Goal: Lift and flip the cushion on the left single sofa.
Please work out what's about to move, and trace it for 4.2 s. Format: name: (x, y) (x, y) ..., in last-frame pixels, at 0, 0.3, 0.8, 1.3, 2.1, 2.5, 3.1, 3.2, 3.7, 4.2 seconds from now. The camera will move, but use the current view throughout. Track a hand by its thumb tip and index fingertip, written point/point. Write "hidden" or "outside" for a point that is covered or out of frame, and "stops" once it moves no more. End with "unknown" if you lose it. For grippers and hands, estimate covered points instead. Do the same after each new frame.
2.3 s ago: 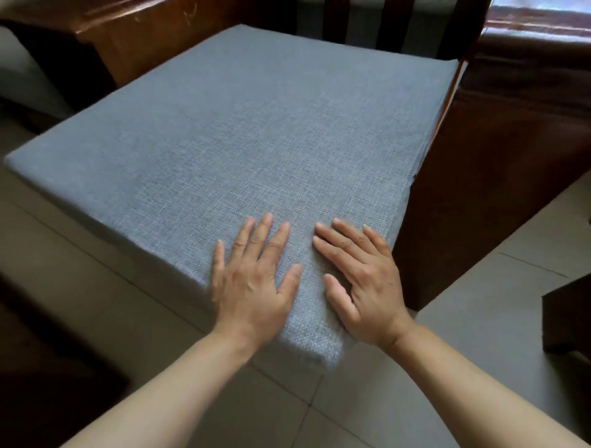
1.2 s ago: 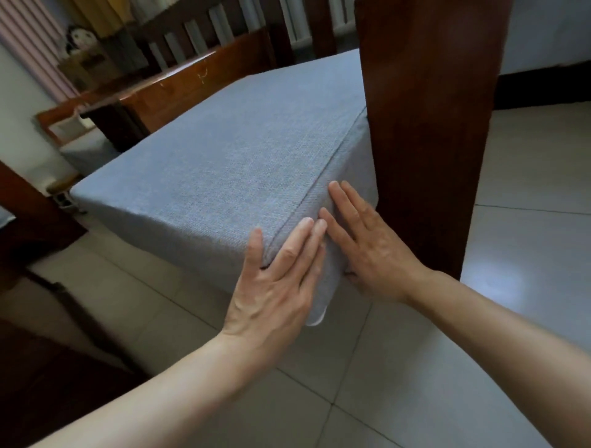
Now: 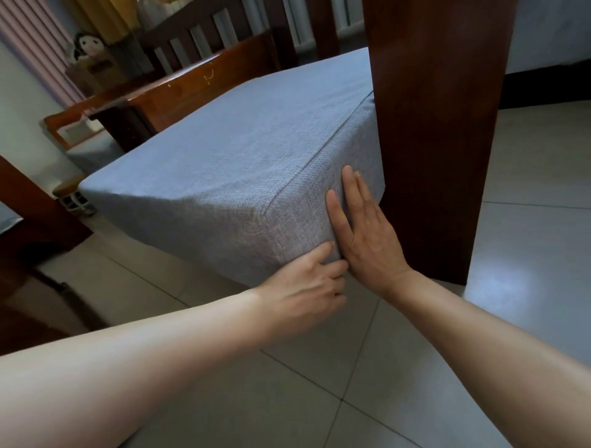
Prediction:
blue-grey fabric seat cushion: (254, 166) (248, 154) (239, 106) (226, 42) outside outside outside outside (133, 3) outside
left hand: (328, 292)/(312, 299) (316, 269)/(312, 273) (297, 164)/(279, 184) (261, 23)/(254, 53) outside outside outside outside outside outside
right hand: (343, 216)/(333, 184) (328, 207)/(320, 155) (299, 141)/(293, 64) outside outside outside outside outside outside outside

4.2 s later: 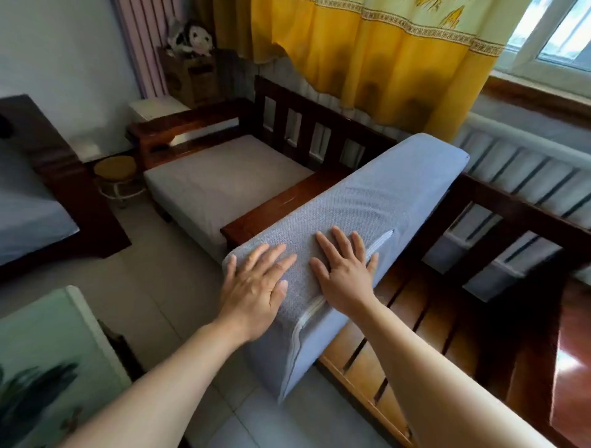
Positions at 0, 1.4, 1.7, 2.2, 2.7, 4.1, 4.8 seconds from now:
blue-grey fabric seat cushion: (342, 254) (390, 205) (389, 201) (377, 193) (381, 193) (339, 201) (335, 187)
left hand: (284, 279)/(296, 253) (346, 206)/(347, 195) (345, 205)/(347, 191) (345, 190)/(345, 171) (367, 180)/(354, 161) (312, 188)/(292, 199) (304, 195)/(316, 181)
right hand: (312, 255)/(317, 230) (362, 224)/(375, 216) (363, 223)/(378, 213) (354, 196)/(396, 192) (369, 187)/(400, 208) (295, 194)/(337, 187) (268, 209)/(314, 194)

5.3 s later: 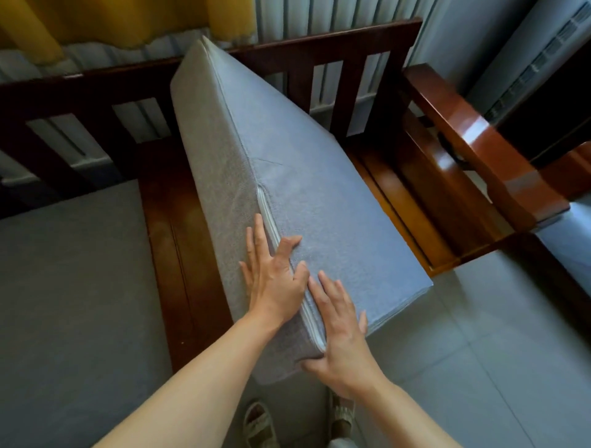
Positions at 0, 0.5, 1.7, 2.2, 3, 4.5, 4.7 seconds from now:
blue-grey fabric seat cushion: (291, 212) (319, 205) (355, 202) (356, 202) (330, 205) stops
left hand: (303, 262)/(301, 240) (307, 261)/(307, 242) (340, 257)/(331, 241) (343, 256)/(333, 238) (351, 208)/(340, 185) (332, 107)/(323, 91) (358, 113)/(353, 96)
right hand: (296, 360)/(307, 278) (309, 336)/(315, 270) (386, 297)/(375, 253) (385, 309)/(367, 256) (364, 225)/(351, 199) (340, 113)/(339, 100) (367, 103)/(364, 93)

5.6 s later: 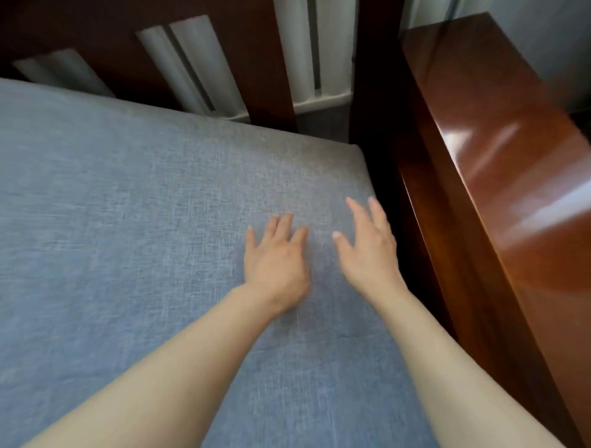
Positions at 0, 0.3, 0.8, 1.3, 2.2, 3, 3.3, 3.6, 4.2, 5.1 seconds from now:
blue-grey fabric seat cushion: (175, 305) (175, 305) (175, 305) (175, 305) (175, 305) (175, 305) (175, 305) (175, 305) (196, 339) (185, 335)
left hand: (305, 250)/(306, 212) (255, 285)/(250, 243) outside outside outside outside outside outside outside outside
right hand: (338, 226)/(355, 192) (269, 276)/(292, 242) outside outside outside outside outside outside outside outside

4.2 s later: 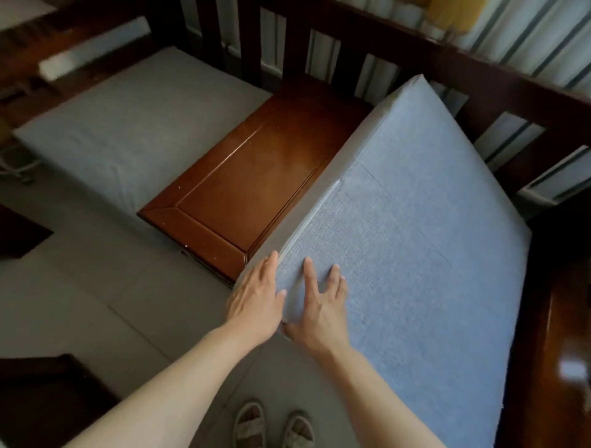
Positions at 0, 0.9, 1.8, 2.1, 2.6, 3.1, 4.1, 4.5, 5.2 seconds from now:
blue-grey fabric seat cushion: (402, 254) (399, 246) (403, 245) (416, 246) (459, 236) (500, 242) (575, 283) outside outside
left hand: (283, 284)/(271, 243) (252, 261)/(261, 249) (288, 230)/(265, 249) (310, 223)/(280, 239) (426, 239)/(353, 236) (576, 287)/(460, 256) outside outside outside
right hand: (282, 318)/(310, 254) (262, 266)/(314, 239) (270, 261)/(319, 230) (297, 254)/(341, 224) (402, 289)/(460, 268) (577, 342)/outside outside outside outside

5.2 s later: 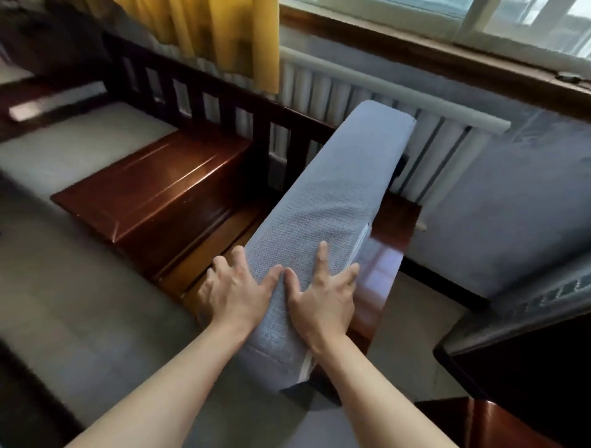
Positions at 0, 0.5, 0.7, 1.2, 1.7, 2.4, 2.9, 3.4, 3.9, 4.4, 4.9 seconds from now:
blue-grey fabric seat cushion: (314, 236) (253, 253) (245, 237) (251, 228) (233, 221) (142, 159) (128, 138) (140, 139) (194, 165) (232, 192) (276, 203)
left hand: (278, 263)/(235, 245) (245, 296)/(199, 274) (238, 273)/(206, 246) (264, 276)/(222, 238) (192, 286)/(204, 218) (73, 193)/(102, 146) (74, 137)/(80, 117) (106, 144)/(83, 133) (165, 182)/(131, 172) (208, 215)/(173, 188) (251, 247)/(210, 238)
right hand: (288, 265)/(326, 236) (250, 276)/(274, 235) (242, 256)/(264, 217) (263, 306)/(273, 227) (242, 298)/(252, 215) (102, 213)/(147, 160) (87, 148)/(134, 134) (112, 154)/(157, 140) (176, 197)/(220, 180) (209, 203)/(261, 194) (253, 218)/(300, 205)

